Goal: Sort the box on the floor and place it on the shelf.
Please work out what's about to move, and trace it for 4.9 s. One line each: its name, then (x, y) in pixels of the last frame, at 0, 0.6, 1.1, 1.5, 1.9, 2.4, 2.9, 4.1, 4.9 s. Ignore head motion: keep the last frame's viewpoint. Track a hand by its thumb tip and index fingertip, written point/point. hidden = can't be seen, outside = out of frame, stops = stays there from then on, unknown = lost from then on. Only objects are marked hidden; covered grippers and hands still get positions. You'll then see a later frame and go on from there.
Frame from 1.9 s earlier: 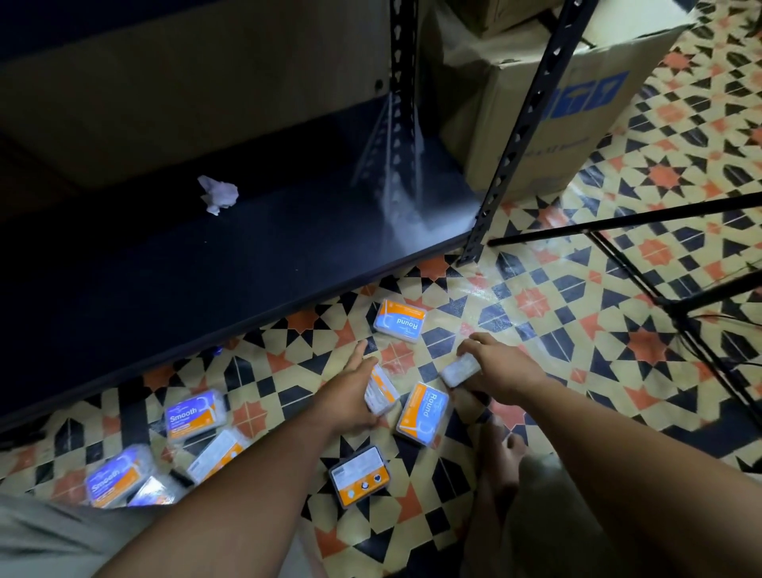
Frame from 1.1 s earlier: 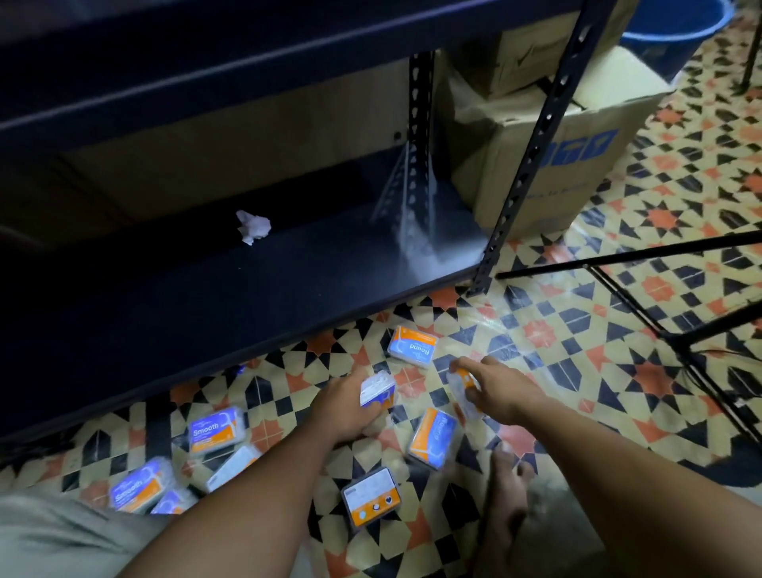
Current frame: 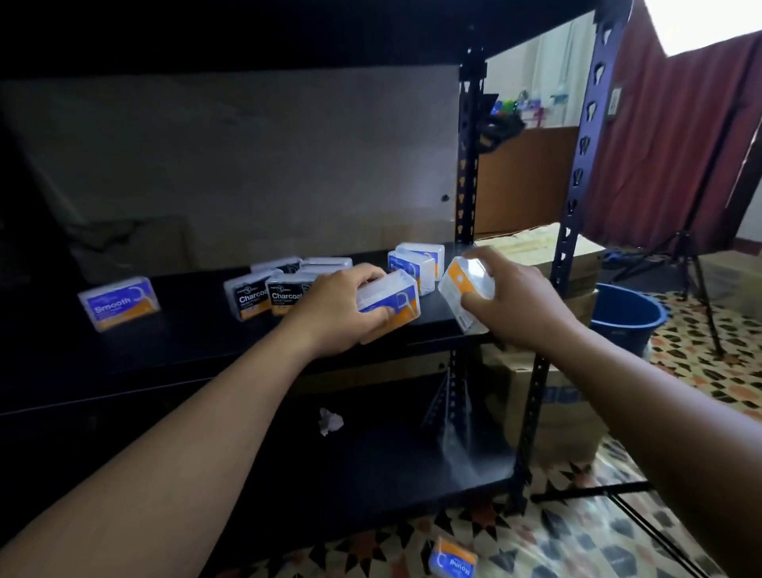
blue and orange Round floss box: (391, 304) (405, 280) (406, 280) (406, 279) (404, 278) (390, 270) stops
blue and orange Round floss box: (464, 292) (453, 272) (450, 267) (452, 261) stops
left hand: (392, 310)/(390, 285) (406, 281)/(400, 260) (395, 286)/(399, 255) (400, 287)/(395, 246) (407, 290)/(391, 256) (402, 483)/(396, 436) outside/(385, 537) outside outside
right hand: (468, 292)/(463, 253) (436, 265)/(450, 249) (434, 262)/(449, 248) (430, 264)/(457, 239) (453, 301)/(475, 266) (480, 489)/(476, 470) outside outside outside

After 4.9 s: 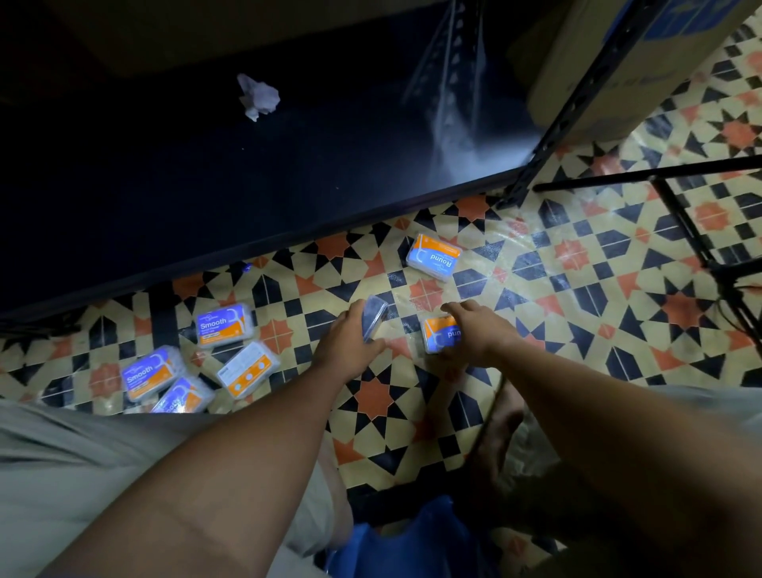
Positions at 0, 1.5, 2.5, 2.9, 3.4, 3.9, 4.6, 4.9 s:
blue and orange Round floss box: (443, 334) outside hidden outside hidden hidden hidden hidden
left hand: (387, 340)/(367, 304) (136, 77)/outside unknown
right hand: (441, 353)/(445, 306) outside unknown

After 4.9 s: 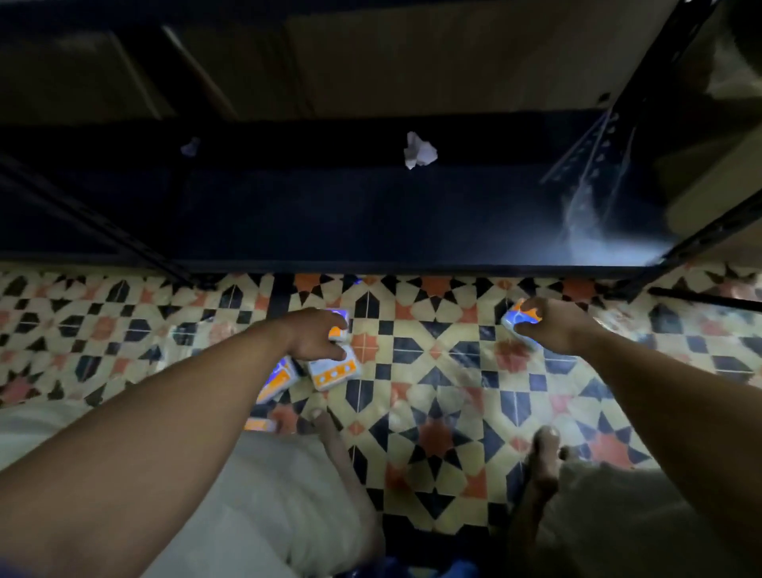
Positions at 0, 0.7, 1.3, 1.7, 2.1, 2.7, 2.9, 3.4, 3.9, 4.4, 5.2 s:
blue and orange Round floss box: (522, 316) (508, 335) (499, 340) (487, 334) (487, 337) (499, 323) (512, 287) (615, 139) hidden outside outside
purple and orange Smooth floss box: (332, 368) (355, 361) (370, 349) (372, 333) (372, 354) (381, 325) (379, 297) (198, 51) outside outside outside
left hand: (346, 352)/(343, 323) (360, 383)/(347, 343) (379, 344)/(361, 336) (379, 349)/(376, 335) (371, 356)/(360, 327) (382, 328)/(382, 298) (384, 304)/(366, 262) (280, 159)/(220, 72) outside outside outside
right hand: (515, 328)/(519, 314) (500, 342)/(516, 314) (486, 339)/(508, 320) (487, 333)/(495, 315) (487, 337)/(497, 319) (500, 323)/(506, 300) (510, 286)/(520, 244) (602, 185)/(622, 46) unknown

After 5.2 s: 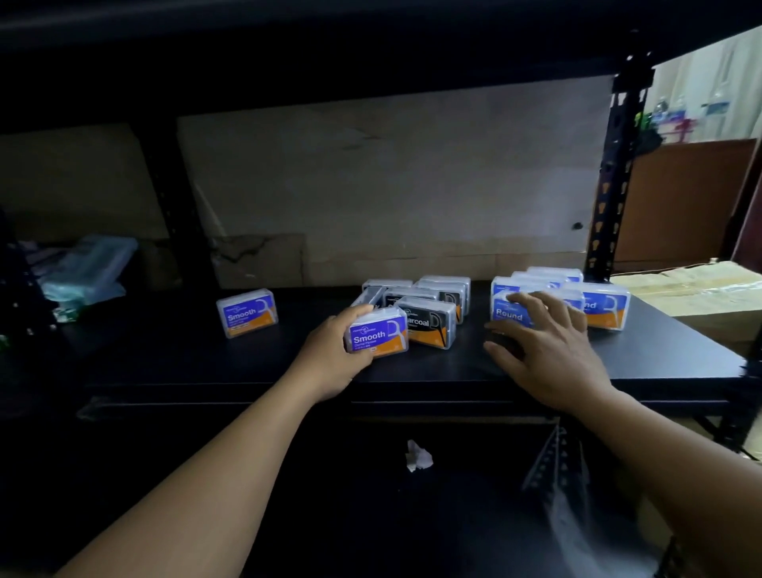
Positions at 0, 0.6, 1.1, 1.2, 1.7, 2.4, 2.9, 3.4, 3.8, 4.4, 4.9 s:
purple and orange Smooth floss box: (377, 333) (308, 339) (268, 334) (258, 330) (250, 319) (253, 312) stops
left hand: (372, 353)/(372, 307) (297, 359)/(295, 313) (258, 349)/(253, 306) (249, 345)/(241, 303) (245, 336)/(217, 288) (230, 562)/(222, 505) outside/(198, 573) outside outside outside outside
right hand: (489, 345)/(490, 329) (469, 360)/(486, 348) (353, 382)/(362, 356) (353, 382)/(363, 352) (353, 381)/(364, 352) (352, 430)/(359, 390) outside/(306, 559) outside outside outside outside

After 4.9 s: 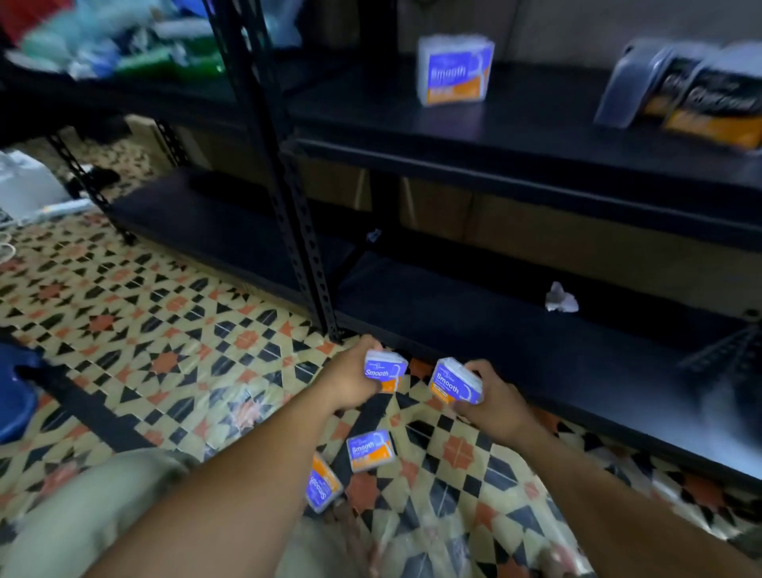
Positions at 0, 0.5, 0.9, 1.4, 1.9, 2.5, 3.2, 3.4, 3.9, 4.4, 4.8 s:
purple and orange Smooth floss box: (456, 383) (534, 221) (540, 100) (503, 98) (501, 93) (511, 82) stops
purple and orange Smooth floss box: (383, 369) (383, 217) (421, 102) (433, 108) (434, 100) (432, 89) stops
purple and orange Smooth floss box: (321, 483) (321, 483) (321, 483) (321, 483) (321, 483) (321, 483) (321, 483) (321, 483) (321, 483) (320, 472) (326, 448)
left hand: (377, 386)/(380, 359) (386, 241)/(379, 188) (423, 118)/(422, 57) (444, 102)/(429, 54) (435, 103)/(433, 31) (393, 191)/(381, 160) (321, 377)/(322, 337) (318, 397)/(320, 358) (293, 443)/(295, 410) (318, 488)/(316, 434) (326, 462)/(311, 431)
right hand: (450, 407)/(463, 377) (535, 258)/(568, 196) (545, 111)/(576, 49) (517, 104)/(531, 61) (520, 99)/(530, 48) (452, 214)/(468, 165) (405, 384)/(400, 353) (395, 395)/(390, 366) (370, 419)/(368, 395) (372, 462)/(366, 422) (372, 453)/(377, 420)

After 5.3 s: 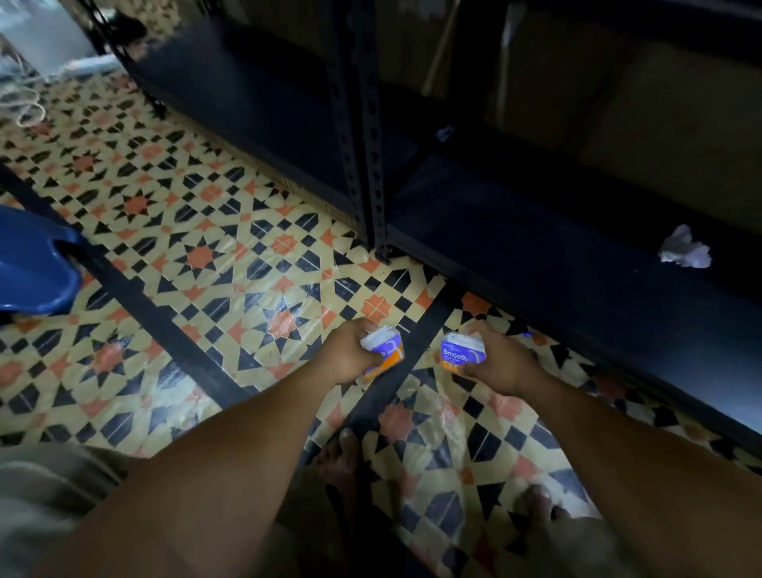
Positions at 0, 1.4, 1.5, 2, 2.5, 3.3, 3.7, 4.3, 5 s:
purple and orange Smooth floss box: (463, 352) outside outside outside outside outside stops
purple and orange Smooth floss box: (382, 350) outside outside outside outside outside outside outside outside
left hand: (377, 362)/(375, 339) outside outside outside outside outside outside outside outside
right hand: (460, 371)/(466, 338) outside outside outside outside outside outside outside outside

